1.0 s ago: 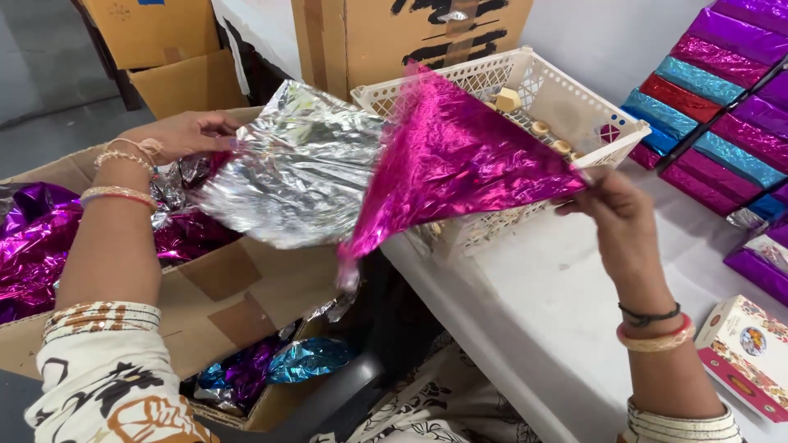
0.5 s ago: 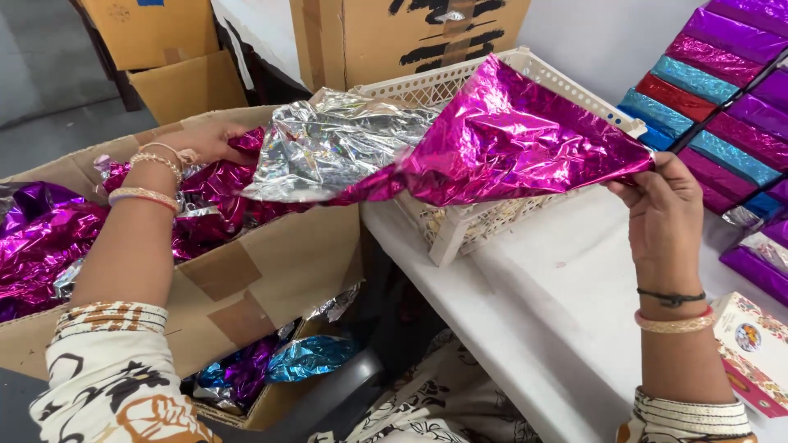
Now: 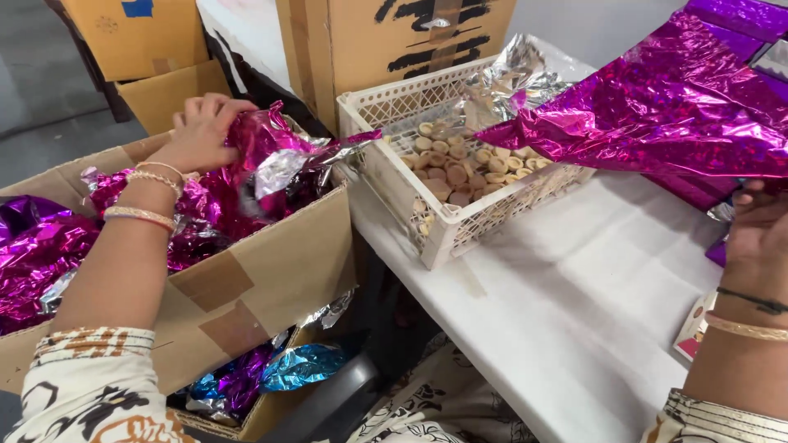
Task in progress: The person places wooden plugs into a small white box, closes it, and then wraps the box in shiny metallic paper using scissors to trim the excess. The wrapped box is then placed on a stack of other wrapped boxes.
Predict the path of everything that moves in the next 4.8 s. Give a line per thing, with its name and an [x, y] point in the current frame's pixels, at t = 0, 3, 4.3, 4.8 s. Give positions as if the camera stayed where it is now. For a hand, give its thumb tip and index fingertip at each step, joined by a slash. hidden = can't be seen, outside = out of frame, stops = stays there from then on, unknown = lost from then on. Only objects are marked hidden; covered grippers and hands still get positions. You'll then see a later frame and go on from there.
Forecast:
magenta and silver foil sheet: [640, 113] [656, 104] [781, 246] [722, 305]
crumpled magenta foil: [259, 166] [289, 176] hidden hidden
left hand: [231, 161]/[247, 111] [311, 148]/[321, 138] outside [746, 428]/[762, 434]
right hand: outside/[784, 189] outside outside outside

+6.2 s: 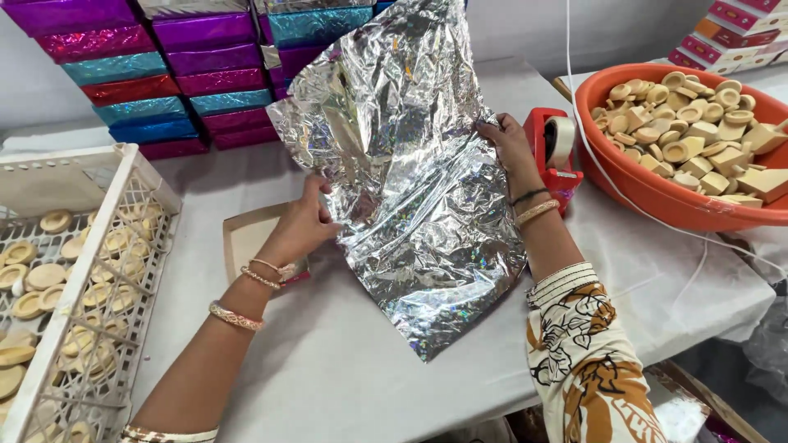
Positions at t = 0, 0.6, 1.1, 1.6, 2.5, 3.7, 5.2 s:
magenta and silver foil sheet: [406, 172] [368, 136] [348, 127] [333, 130] [281, 76] [332, 271] [339, 258]
left hand: [338, 225]/[324, 192] [265, 162]/[262, 141] [232, 149]/[227, 121] [204, 136]/[201, 123] [84, 80]/[84, 93] [246, 381]/[256, 363] [414, 323]/[441, 291]
right hand: [479, 125]/[482, 125] [483, 115]/[490, 102] [478, 106]/[472, 85] [471, 104]/[471, 92] [457, 87]/[460, 91] [479, 290]/[467, 284] [467, 261]/[459, 231]

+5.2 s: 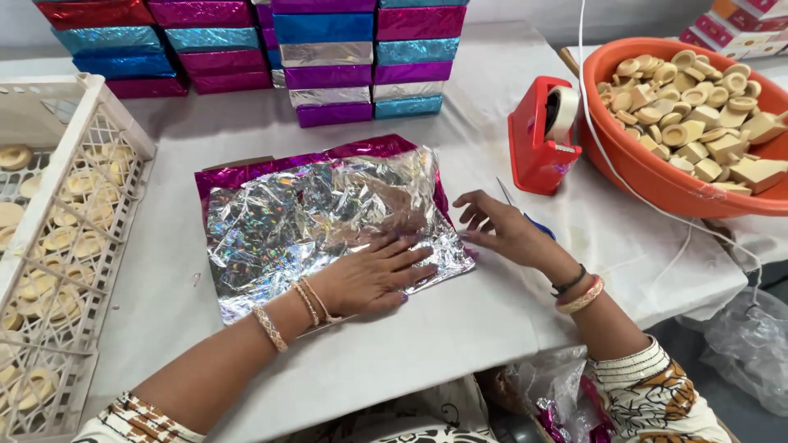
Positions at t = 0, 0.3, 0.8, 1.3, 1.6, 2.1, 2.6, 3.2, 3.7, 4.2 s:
magenta and silver foil sheet: [330, 224] [329, 224] [328, 226] [330, 230] [328, 229] [326, 233] [326, 235] [330, 240] [331, 243] [338, 238]
small white box with wooden pieces: hidden hidden hidden [387, 136] [424, 115] [426, 184] [409, 174] [349, 174] [323, 207] [356, 174]
right hand: [462, 237]/[457, 205] [435, 163]/[430, 150] [373, 143]/[369, 138] [419, 125]/[415, 123] [475, 89]/[469, 86] [465, 145]/[457, 140] [441, 142]/[441, 144] [385, 135]/[382, 132] [351, 172]/[342, 164] [393, 157]/[388, 142]

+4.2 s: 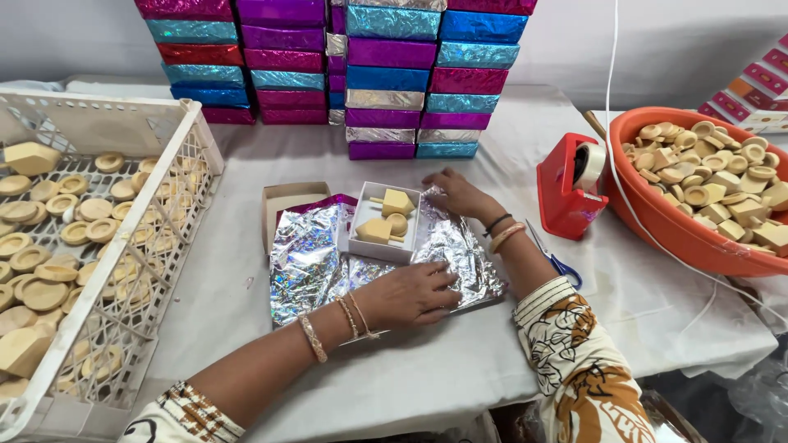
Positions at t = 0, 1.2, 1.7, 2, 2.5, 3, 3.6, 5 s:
magenta and silver foil sheet: [376, 261] [390, 255] [391, 256] [387, 250] [390, 241] [384, 240] [389, 241] [391, 241]
left hand: [440, 311]/[454, 291] [327, 189]/[329, 184] [329, 200]/[323, 197] [323, 189]/[316, 187] [322, 182]/[308, 182] [299, 176]/[288, 174] [372, 166]/[363, 160] [345, 172]/[345, 164]
right hand: [429, 193]/[425, 180] [443, 193]/[439, 180] [446, 190]/[445, 185] [446, 184]/[447, 184] [448, 177]/[455, 175] [449, 176]/[454, 174] [444, 179]/[451, 176] [432, 174]/[429, 168]

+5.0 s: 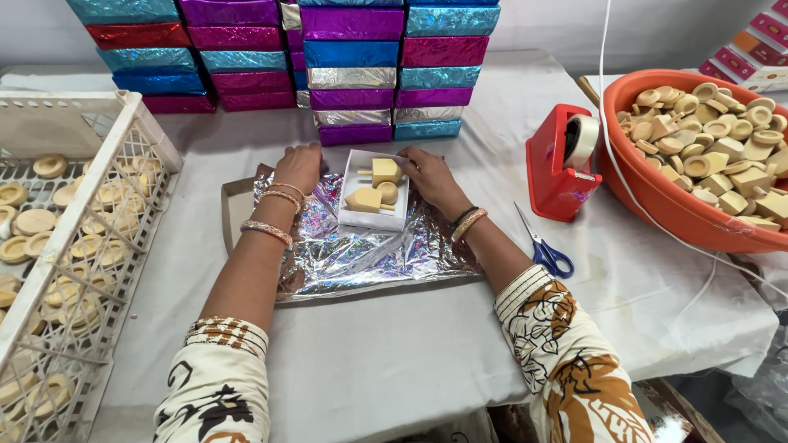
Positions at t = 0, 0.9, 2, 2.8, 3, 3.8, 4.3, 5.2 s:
magenta and silver foil sheet: [367, 236] [351, 228] [343, 232] [348, 233] [351, 231] [353, 230] [348, 230] [344, 230]
blue-handled scissors: [542, 246] [542, 246] [542, 246] [542, 246] [542, 246] [535, 239] [552, 261] [534, 281]
left hand: [313, 164]/[313, 155] [409, 323]/[420, 273] [410, 326]/[425, 290] [307, 363]/[274, 314] [346, 309]/[339, 295] [423, 308]/[446, 281] [441, 281]/[459, 274] [439, 277]/[467, 259]
right hand: [404, 163]/[402, 156] [469, 259]/[461, 240] [407, 280]/[388, 264] [448, 283]/[444, 262] [449, 281]/[448, 260] [541, 260]/[547, 248] [564, 288]/[556, 241] [561, 306]/[525, 273]

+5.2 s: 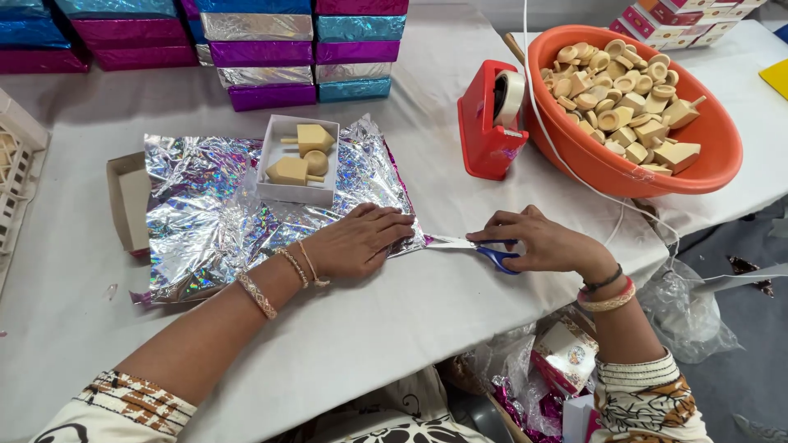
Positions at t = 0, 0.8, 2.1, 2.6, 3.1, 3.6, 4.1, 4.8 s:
blue-handled scissors: [478, 247] [479, 250] [462, 243] [461, 241] [459, 242] [458, 244] [459, 245] [439, 254]
left hand: [384, 251]/[411, 230] [384, 254]/[415, 229] [383, 250]/[423, 240] stops
right hand: [502, 267]/[468, 239] [506, 267]/[470, 243] [487, 253]/[445, 238] [480, 251]/[444, 236] [477, 255]/[445, 239] [477, 255]/[444, 240] [480, 257]/[444, 243] [464, 266]/[426, 252]

